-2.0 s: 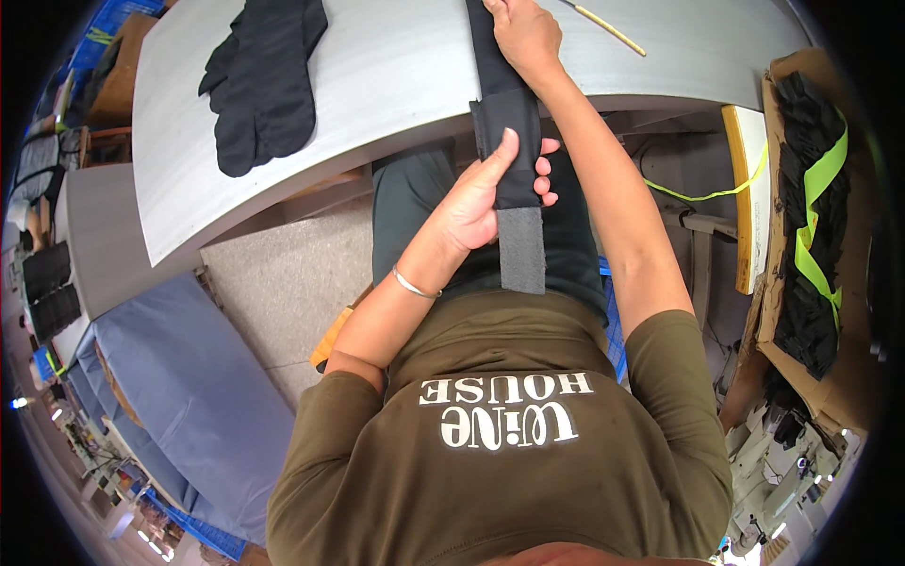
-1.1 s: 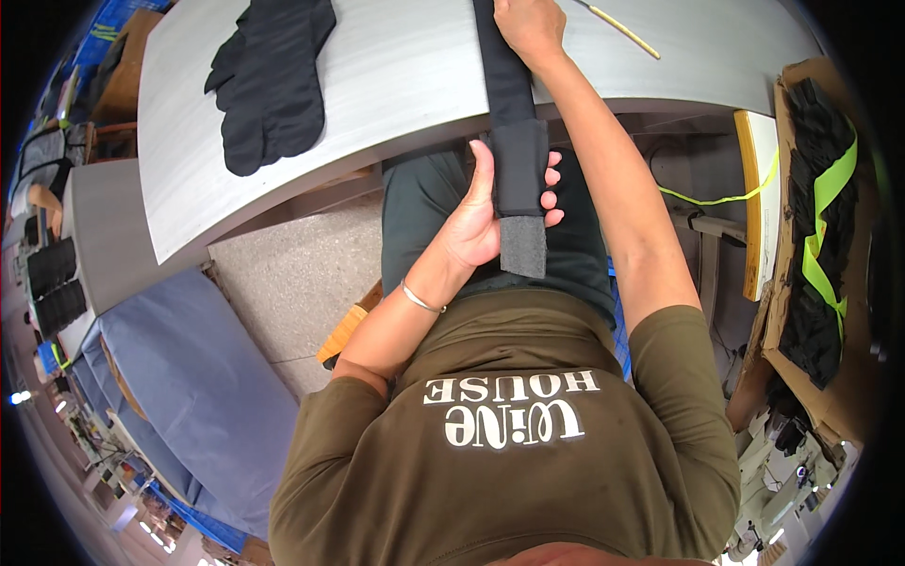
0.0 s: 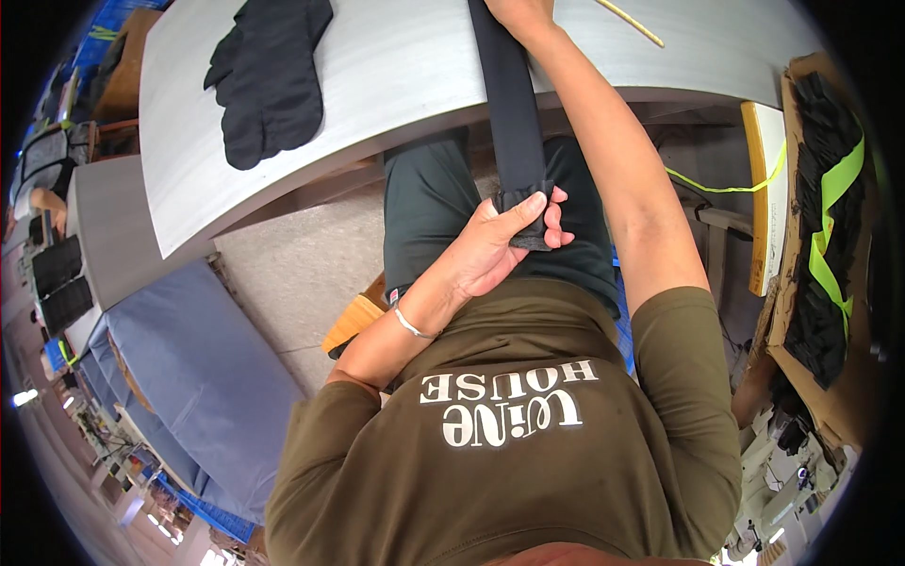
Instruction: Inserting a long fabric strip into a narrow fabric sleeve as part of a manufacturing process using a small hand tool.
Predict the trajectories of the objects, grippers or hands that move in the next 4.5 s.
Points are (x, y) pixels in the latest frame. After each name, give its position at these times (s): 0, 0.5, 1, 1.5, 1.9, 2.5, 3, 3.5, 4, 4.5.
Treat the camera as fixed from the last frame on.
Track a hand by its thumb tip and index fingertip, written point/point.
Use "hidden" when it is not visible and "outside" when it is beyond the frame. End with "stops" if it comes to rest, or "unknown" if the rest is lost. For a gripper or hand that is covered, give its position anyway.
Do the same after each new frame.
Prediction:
black fabric sleeve: (511, 99) (469, 59) (477, 118) (460, 132) (454, 102) (554, 160) (579, 84) (520, 74) (501, 77) (494, 77)
gray fabric strip: (529, 243) (537, 198) hidden hidden hidden hidden hidden (511, 249) (522, 209) hidden
left hand: (541, 189)/(561, 195) (508, 115)/(532, 115) (370, 17)/(403, 14) (312, 3)/outside outside (527, 67)/(527, 61) (596, 173)/(596, 154) (545, 176)/(549, 169) (527, 128)/(552, 140) (516, 144)/(549, 146)
right hand: outside (585, 154)/(572, 166) (574, 245)/(580, 255) (577, 284)/(599, 291) (577, 252)/(581, 232) (556, 77)/(552, 72) outside outside outside outside

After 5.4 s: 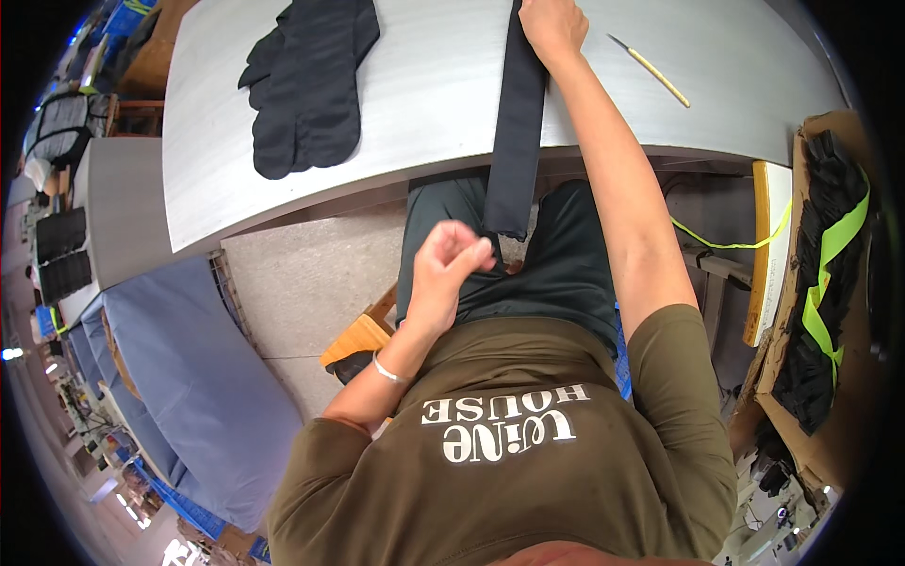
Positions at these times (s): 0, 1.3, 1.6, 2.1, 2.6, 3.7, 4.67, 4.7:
black fabric sleeve: (522, 102) (497, 122) (501, 107) (546, 126) (577, 220) (538, 162) (532, 243) (533, 243)
wooden-handled awl: (652, 71) (652, 71) (652, 71) (652, 71) (652, 71) (635, 64) (563, 206) (563, 207)
left hand: (484, 248)/(473, 240) (511, 208)/(525, 200) (509, 216)/(522, 207) (557, 258)/(562, 249) (511, 144)/(516, 122) (499, 133)/(510, 113) (517, 197)/(526, 173) (518, 199)/(527, 174)
right hand: outside/(537, 1) (462, 108)/(473, 58) (461, 10)/outside (488, 39)/(515, 13) (544, 181)/(548, 148) (629, 56)/(639, 44) (584, 223)/(561, 189) (586, 224)/(562, 190)

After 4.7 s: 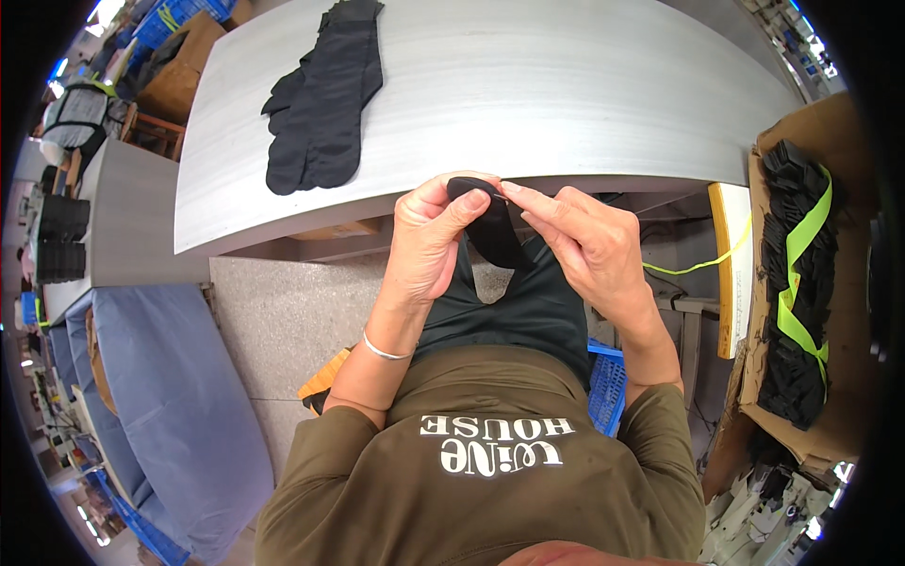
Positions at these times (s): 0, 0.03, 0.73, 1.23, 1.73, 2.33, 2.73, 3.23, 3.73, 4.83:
black fabric sleeve: (493, 235) (494, 235) (507, 247) (490, 207) (537, 156) (484, 140) (487, 136) (505, 135) (523, 164) (576, 164)
wooden-handled awl: (518, 204) (517, 204) (524, 213) (527, 218) (586, 101) (610, 101) stops
left hand: (480, 197)/(487, 179) (481, 198)/(488, 180) (514, 220)/(515, 202) (491, 147)/(491, 145) (527, 238)/(537, 235) (507, 212)/(515, 188) (483, 170)/(516, 182) (522, 230)/(529, 233) (496, 277)/(498, 295) (494, 305)/(495, 324)
right hand: (536, 220)/(512, 183) (538, 220)/(513, 184) (544, 193)/(534, 165) (486, 229)/(501, 218) (555, 78)/(549, 84) (569, 120)/(570, 106) (521, 237)/(524, 222) (500, 218)/(493, 222) (503, 190)/(491, 189) (627, 62)/(609, 71)

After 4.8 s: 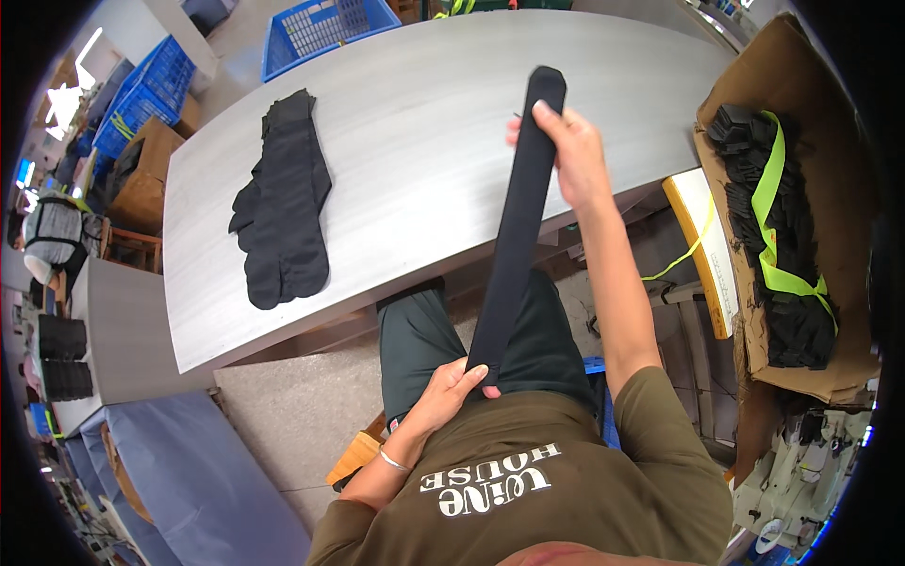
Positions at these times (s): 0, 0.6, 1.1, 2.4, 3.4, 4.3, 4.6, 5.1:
black fabric sleeve: (520, 219) (498, 276) (491, 280) (471, 296) (483, 292) (455, 283) (436, 284) (439, 286)
wooden-handled awl: (537, 138) (537, 138) (537, 138) (537, 138) (537, 138) (537, 138) (537, 138) (476, 199)
left hand: (483, 367)/(490, 383) (433, 200)/(442, 185) (439, 220)/(444, 221) (442, 237)/(451, 224) (410, 243)/(456, 215) (435, 216)/(443, 201) (396, 212)/(408, 202) (411, 217)/(426, 213)
right hand: (541, 104)/(528, 118) (478, 245)/(477, 251) (470, 255)/(472, 264) (458, 252)/(454, 238) (470, 247)/(454, 258) (459, 255)/(454, 253) (531, 116)/(549, 101) (479, 204)/(463, 180)

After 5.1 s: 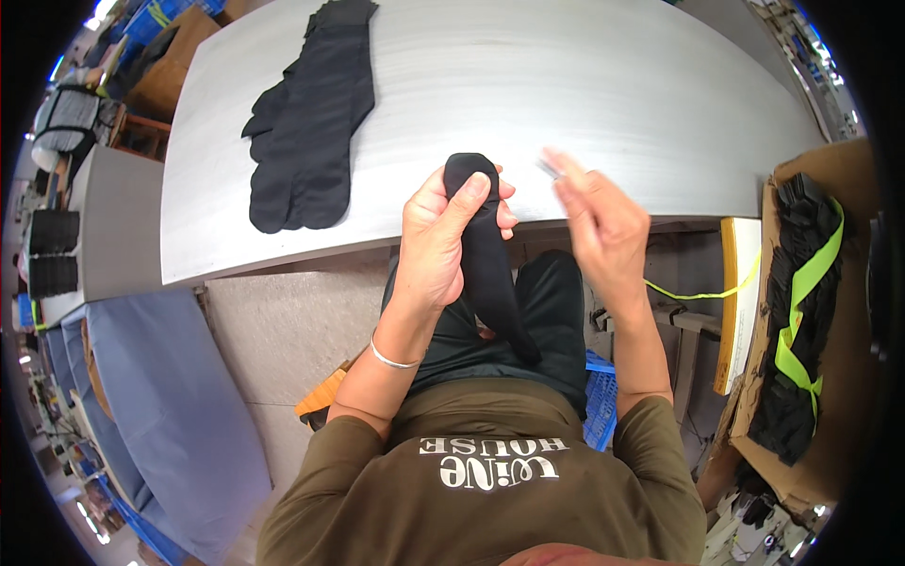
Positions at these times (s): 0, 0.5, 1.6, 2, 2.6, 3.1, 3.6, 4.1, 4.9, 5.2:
black fabric sleeve: (486, 266) (489, 287) (499, 271) (519, 303) (524, 333) (518, 313) (516, 308) (530, 293) (454, 187) (466, 199)
wooden-handled awl: (557, 177) (523, 202) (538, 250) (558, 260) (563, 258) (553, 250) (536, 247) (531, 216) (573, 116) (573, 116)
left hand: (480, 175)/(495, 174) (494, 203)/(507, 196) (473, 154)/(487, 144) (528, 203)/(529, 187) (540, 239)/(536, 211) (519, 226)/(530, 219) (504, 231)/(509, 224) (494, 204)/(504, 201) (357, 83)/(358, 83) (358, 83)/(350, 81)
right hand: (560, 185)/(553, 152) (548, 227)/(526, 191) (503, 254)/(504, 246) (529, 261)/(521, 247) (537, 252)/(534, 268) (526, 244)/(521, 241) (513, 242)/(515, 233) (513, 221)/(513, 209) (580, 230)/(581, 227) (556, 299)/(549, 296)

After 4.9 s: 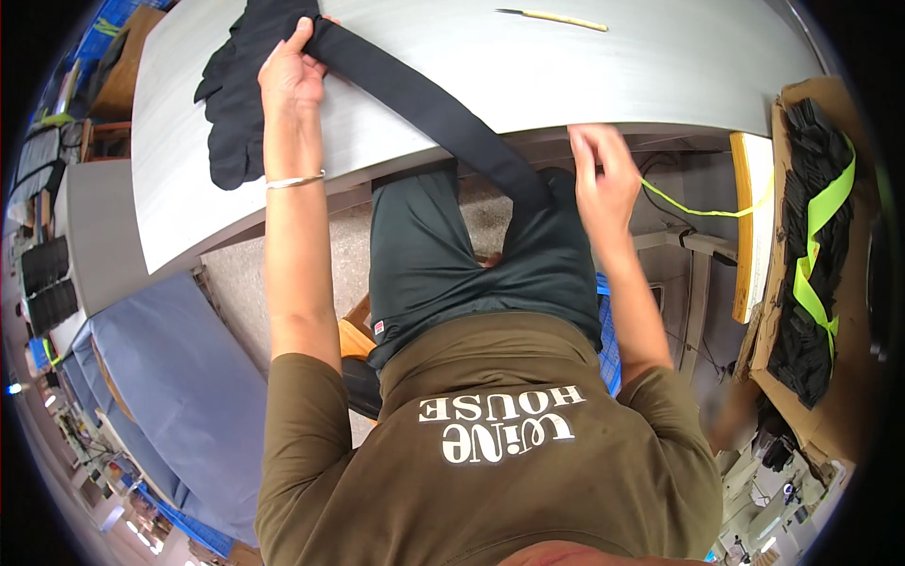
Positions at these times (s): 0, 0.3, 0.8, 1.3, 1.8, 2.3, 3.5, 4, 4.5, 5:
black fabric sleeve: (431, 108) (444, 117) (455, 105) (457, 118) (457, 116) (443, 104) (444, 97) (472, 126) (589, 289) (583, 222)
left hand: (306, 19)/(309, 20) (310, 21)/(303, 22) (309, 23)/(298, 25) (311, 21)/(306, 22) (311, 21)/(304, 23) (312, 25)/(303, 29) (308, 26)/(299, 31) (354, 21)/(363, 13) (632, 238)/(651, 210) (635, 112)/(622, 37)
right hand: (577, 138)/(579, 134) (559, 216)/(551, 214) (552, 208)/(538, 198) (564, 207)/(550, 195) (564, 204)/(547, 199) (561, 196)/(546, 189) (580, 186)/(573, 174) (581, 222)/(579, 208) (598, 241)/(595, 196) (556, 265)/(573, 256)

